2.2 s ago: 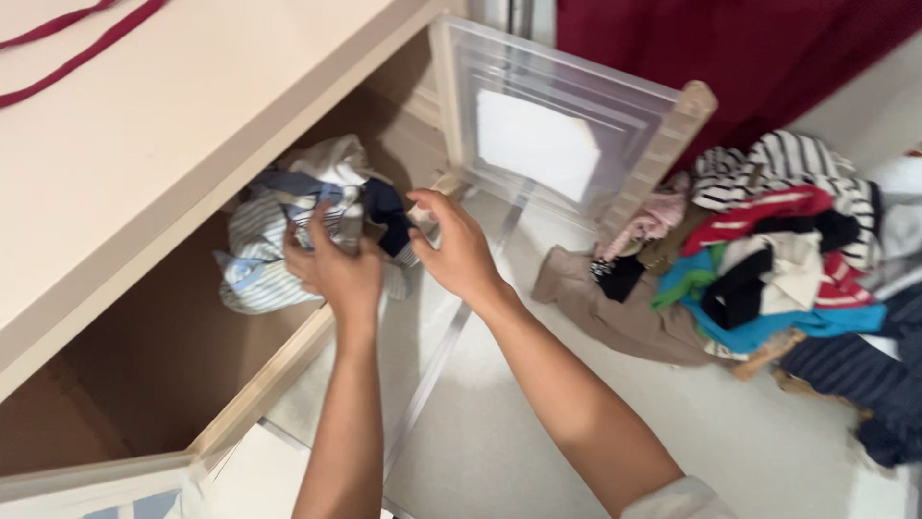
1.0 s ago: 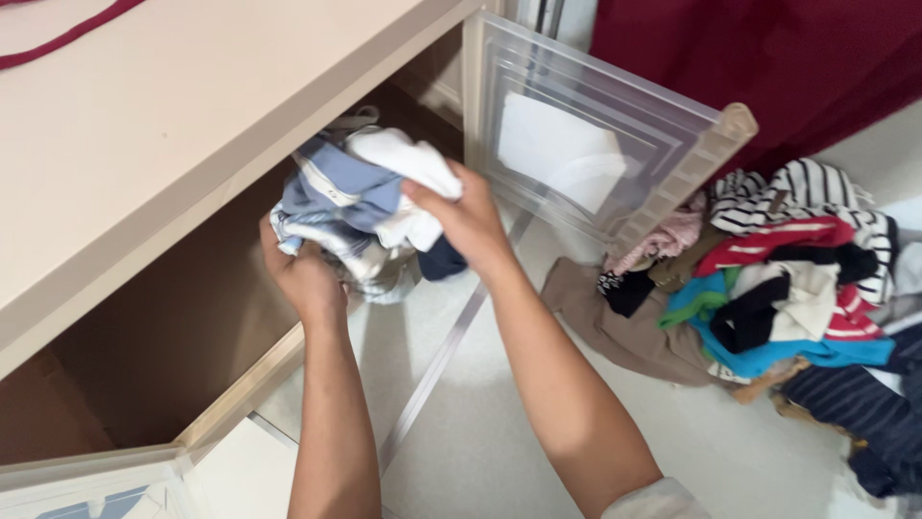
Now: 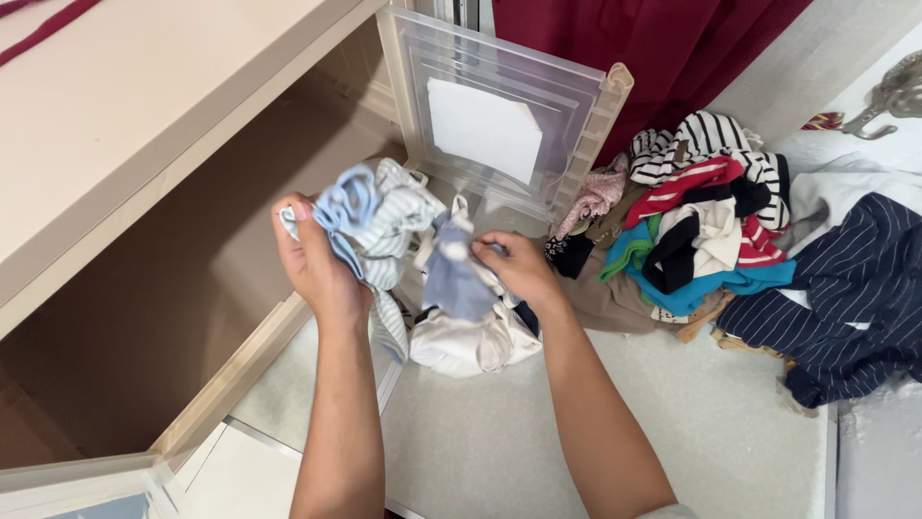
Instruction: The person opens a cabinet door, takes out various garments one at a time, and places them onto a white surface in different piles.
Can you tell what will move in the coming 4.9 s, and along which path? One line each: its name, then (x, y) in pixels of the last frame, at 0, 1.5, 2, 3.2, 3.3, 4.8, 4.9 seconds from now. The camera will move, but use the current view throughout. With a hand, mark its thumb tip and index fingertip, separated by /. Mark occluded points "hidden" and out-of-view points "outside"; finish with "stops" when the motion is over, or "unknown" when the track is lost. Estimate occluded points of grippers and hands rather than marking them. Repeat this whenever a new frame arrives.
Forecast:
bundle of white, blue and striped clothes: (411, 267) (477, 298) (626, 324) outside outside (690, 294) (690, 294)
clear cabinet door with blue and white label: (501, 123) (501, 123) (501, 123) (501, 123) (501, 123) (493, 120) (475, 130)
left hand: (306, 207)/(314, 204) (466, 272)/(431, 251) (645, 347)/(633, 305) outside outside (564, 210)/(548, 172) (543, 226)/(521, 193)
right hand: (485, 247)/(482, 238) (553, 371)/(551, 312) (678, 352)/(715, 300) outside outside (555, 179)/(544, 161) (536, 206)/(524, 184)

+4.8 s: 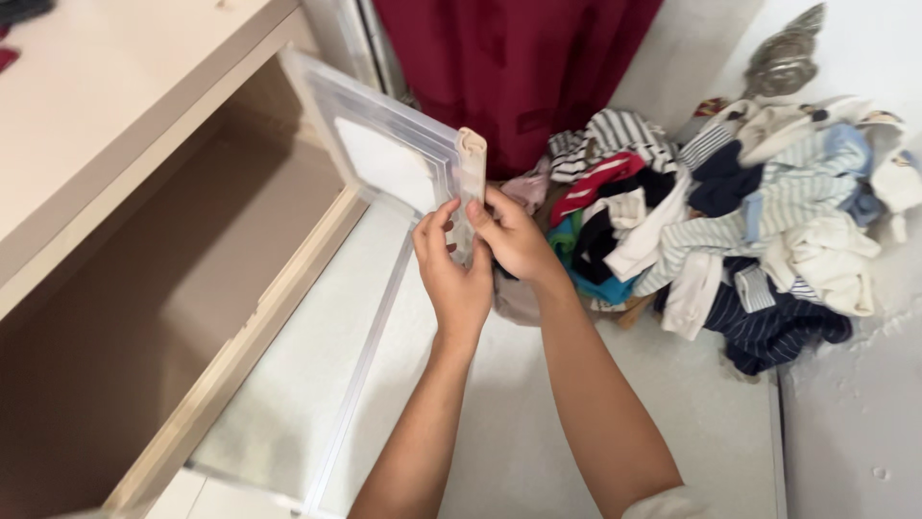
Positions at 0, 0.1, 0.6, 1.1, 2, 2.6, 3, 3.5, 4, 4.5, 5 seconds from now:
clear cabinet door with blue and white label: (399, 156) (380, 168) (277, 213) (234, 195) (231, 199) (247, 200) stops
left hand: (477, 234)/(453, 201) (457, 254)/(428, 225) (271, 327)/(245, 311) (179, 299)/(154, 287) (177, 299)/(157, 292) (136, 512)/(106, 492) outside outside (152, 353)/(143, 356) (120, 322)/(110, 325) (131, 335)/(124, 337)
right hand: (468, 205)/(458, 187) (450, 234)/(439, 214) (276, 315)/(285, 309) (169, 298)/(184, 292) (166, 291)/(184, 274) (65, 432)/(49, 434) outside (143, 507)/(148, 512) (206, 364)/(179, 323) (183, 349)/(143, 316) (165, 334)/(171, 308)

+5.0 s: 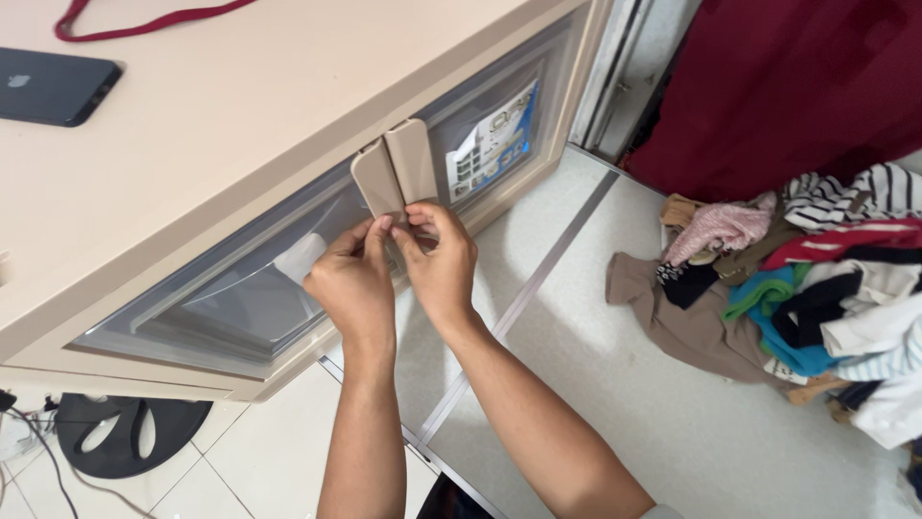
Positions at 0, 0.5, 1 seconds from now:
clear cabinet door with small sticker: (245, 281) (282, 280) (282, 280)
left hand: (380, 219)/(371, 217) (538, 293)/(534, 291) (676, 413)/(684, 400)
right hand: (395, 229)/(409, 208) (553, 284)/(558, 274) (757, 462)/(763, 450)

